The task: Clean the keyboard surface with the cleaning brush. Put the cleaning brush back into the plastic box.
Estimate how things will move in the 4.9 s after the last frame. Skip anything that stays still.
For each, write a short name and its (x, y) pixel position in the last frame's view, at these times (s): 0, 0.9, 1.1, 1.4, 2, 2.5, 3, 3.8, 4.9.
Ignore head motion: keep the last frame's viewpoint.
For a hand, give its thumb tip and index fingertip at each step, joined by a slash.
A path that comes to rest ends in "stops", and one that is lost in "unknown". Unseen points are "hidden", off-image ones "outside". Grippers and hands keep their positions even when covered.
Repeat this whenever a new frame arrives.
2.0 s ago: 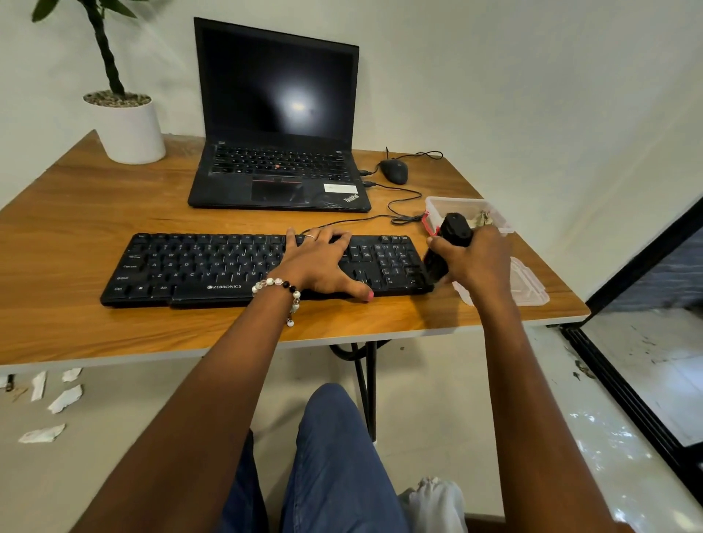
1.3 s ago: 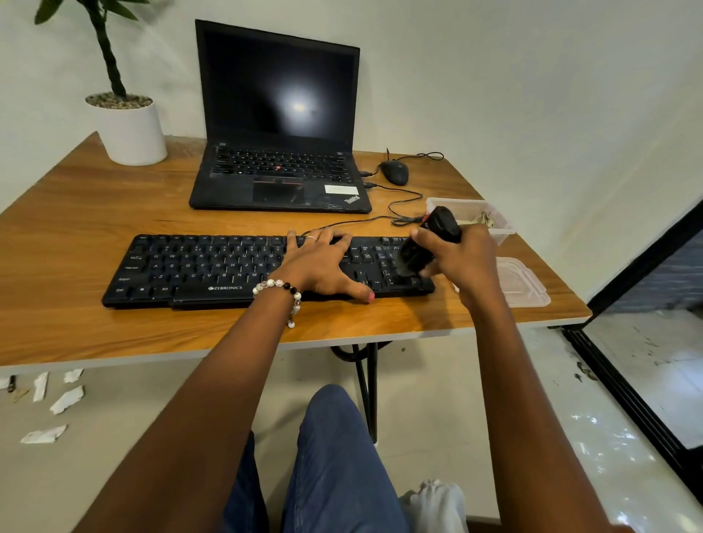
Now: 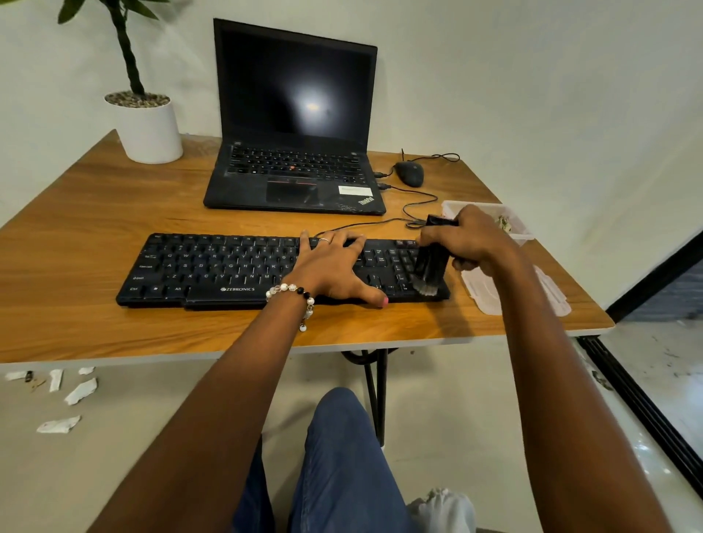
black cleaning brush: (434, 256) (436, 236) (448, 261) (440, 216) (440, 214) (423, 211) (443, 250) (449, 238) (530, 274)
left hand: (387, 298)/(366, 232) (387, 298)/(367, 233) (387, 298)/(367, 233) (387, 298)/(367, 233) (387, 298)/(366, 232) (387, 298)/(367, 232) (388, 299)/(366, 232) (387, 299)/(366, 232) (430, 267)/(426, 245)
right hand: (420, 236)/(436, 236) (424, 221)/(440, 234) (435, 243)/(451, 240) (427, 201)/(442, 213) (430, 201)/(444, 207) (411, 198)/(424, 203) (430, 230)/(451, 230) (438, 225)/(447, 238) (551, 260)/(549, 271)

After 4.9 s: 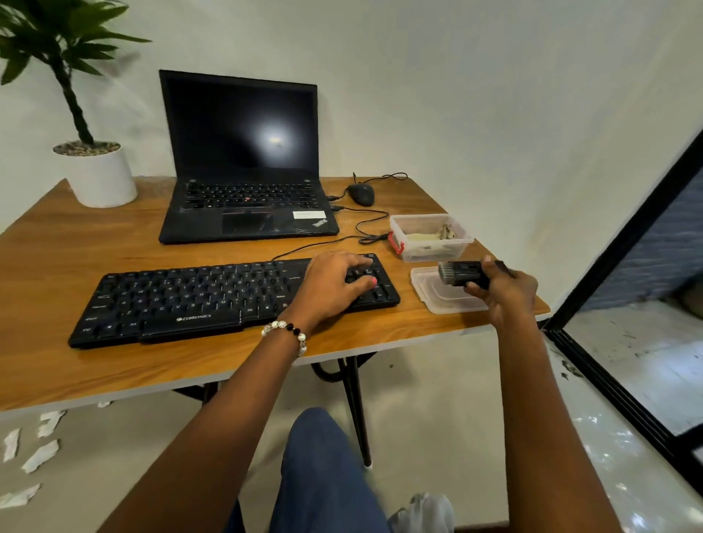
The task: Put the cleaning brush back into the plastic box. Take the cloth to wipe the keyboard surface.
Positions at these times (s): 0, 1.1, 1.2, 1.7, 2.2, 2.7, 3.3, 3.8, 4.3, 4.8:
black cleaning brush: (472, 274) (454, 285) stops
beige cloth: (428, 236) (417, 230) (416, 231) (421, 197) (309, 236) (201, 253) (90, 288) (82, 303) (80, 307) (91, 287)
left hand: (375, 276)/(371, 256) (399, 244)/(407, 236) (398, 245)/(409, 235) (391, 236)/(400, 225) (308, 187)/(302, 187) (141, 225)/(138, 223) (117, 338)/(70, 254) (118, 335)/(54, 251) (118, 333)/(57, 250) (117, 337)/(67, 251)
right hand: (483, 258)/(486, 268) (423, 238)/(420, 232) (422, 241)/(419, 233) (420, 194)/(425, 201) (327, 190)/(297, 210) (192, 235)/(196, 233) (125, 279)/(88, 273) (121, 296)/(87, 302) (122, 298)/(74, 296) (124, 289)/(92, 274)

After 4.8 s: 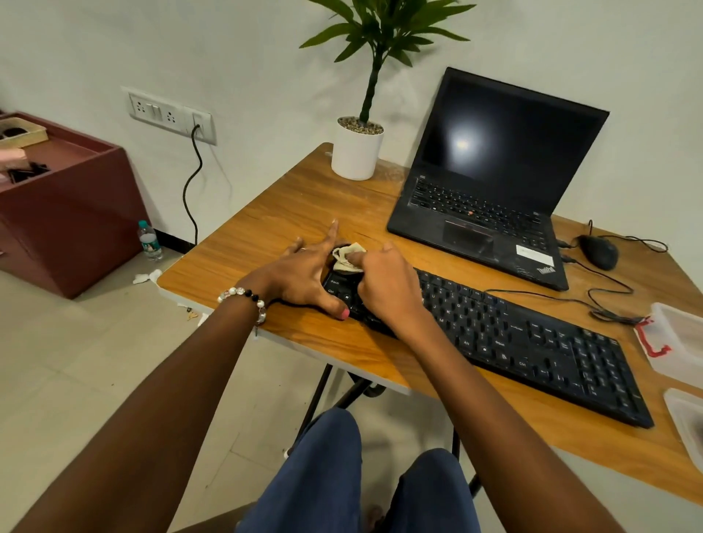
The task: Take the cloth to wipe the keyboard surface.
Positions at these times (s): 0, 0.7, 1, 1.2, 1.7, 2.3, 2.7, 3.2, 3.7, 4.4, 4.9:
beige cloth: (348, 258) (337, 270) (371, 268) (387, 260) (353, 285) (344, 278) (395, 266) (371, 274) (366, 277) (368, 297) (385, 283)
left hand: (352, 313)/(337, 217) (348, 312)/(338, 218) (350, 312)/(340, 220) (350, 312)/(340, 220) (350, 313)/(342, 222) (348, 313)/(342, 225) (347, 314)/(344, 229) (346, 316)/(342, 227) (347, 316)/(342, 227) (347, 315)/(344, 231) (348, 314)/(345, 232)
right hand: (366, 269)/(346, 244) (352, 282)/(339, 257) (391, 275)/(363, 255) (409, 268)/(393, 253) (381, 288)/(342, 275) (362, 291)/(345, 262) (418, 276)/(395, 250) (395, 283)/(366, 257) (388, 286)/(360, 259) (391, 306)/(357, 281) (407, 297)/(377, 268)

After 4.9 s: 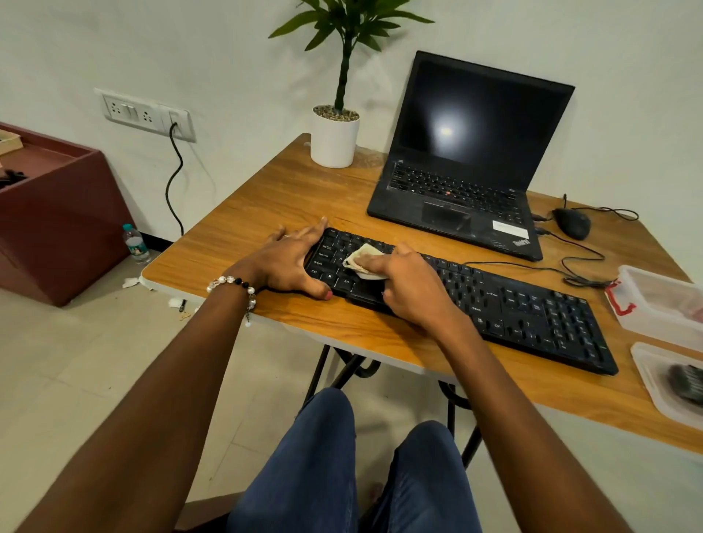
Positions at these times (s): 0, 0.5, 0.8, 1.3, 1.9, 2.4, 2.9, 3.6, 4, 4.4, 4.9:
beige cloth: (365, 262) (350, 269) (413, 257) (413, 268) (410, 292) (431, 297) (381, 252) (429, 255) (380, 257) (420, 254) (426, 259)
left hand: (331, 293)/(325, 216) (331, 293)/(325, 216) (333, 293)/(327, 215) (332, 294)/(328, 218) (332, 296)/(329, 220) (337, 297)/(331, 224) (360, 240)/(360, 231) stops
right hand: (386, 273)/(357, 247) (371, 279)/(343, 254) (430, 268)/(413, 240) (433, 282)/(413, 254) (416, 308)/(414, 273) (426, 273)/(412, 259) (400, 271)/(382, 245) (449, 268)/(433, 242) (399, 273)/(375, 245) (426, 269)/(419, 258) (445, 270)/(431, 255)

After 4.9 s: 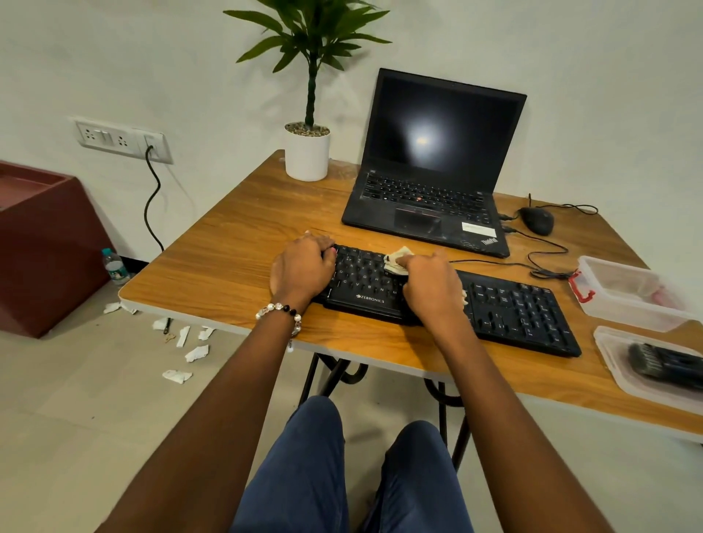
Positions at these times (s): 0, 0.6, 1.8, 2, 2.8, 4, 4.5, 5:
beige cloth: (398, 262) (402, 264) (406, 276) (368, 283) (465, 291) (437, 266) (407, 275) (389, 280)
left hand: (330, 246)/(332, 236) (330, 247)/(333, 238) (330, 247)/(333, 239) (331, 247)/(332, 239) (333, 248)/(331, 247) (369, 256)/(372, 248) stops
right hand: (415, 271)/(403, 257) (418, 275)/(408, 263) (421, 288)/(412, 273) (386, 301)/(370, 273) (463, 276)/(446, 258) (453, 276)/(444, 258) (428, 291)/(406, 263) (398, 300)/(381, 275)

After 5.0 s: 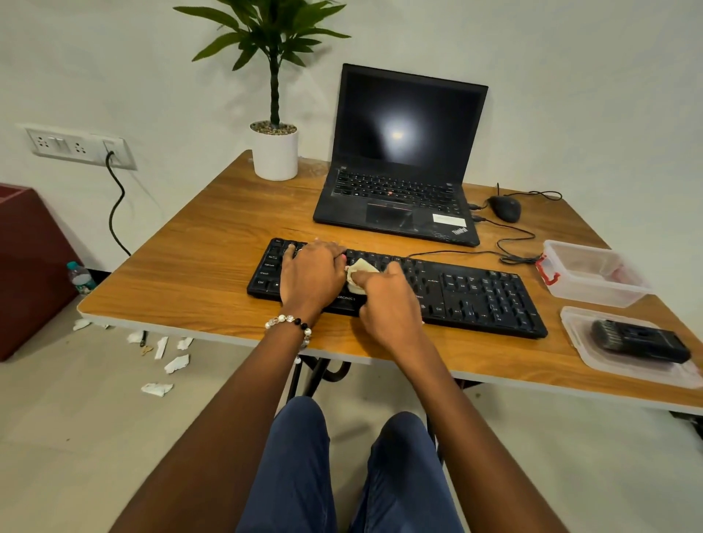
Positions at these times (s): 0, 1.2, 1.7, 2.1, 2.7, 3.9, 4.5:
beige cloth: (360, 275) (378, 282) (413, 290) (425, 317) (434, 291) (421, 255) (404, 264)
left hand: (340, 253)/(342, 244) (341, 253)/(343, 246) (340, 254)/(342, 247) (341, 252)/(342, 244) (402, 320)/(396, 249) (405, 321)/(394, 239) (406, 322)/(391, 233)
right hand: (370, 295)/(353, 271) (386, 300)/(381, 278) (420, 303)/(417, 298) (425, 296)/(407, 285) (448, 312)/(432, 279) (429, 267)/(422, 253) (421, 283)/(399, 254)

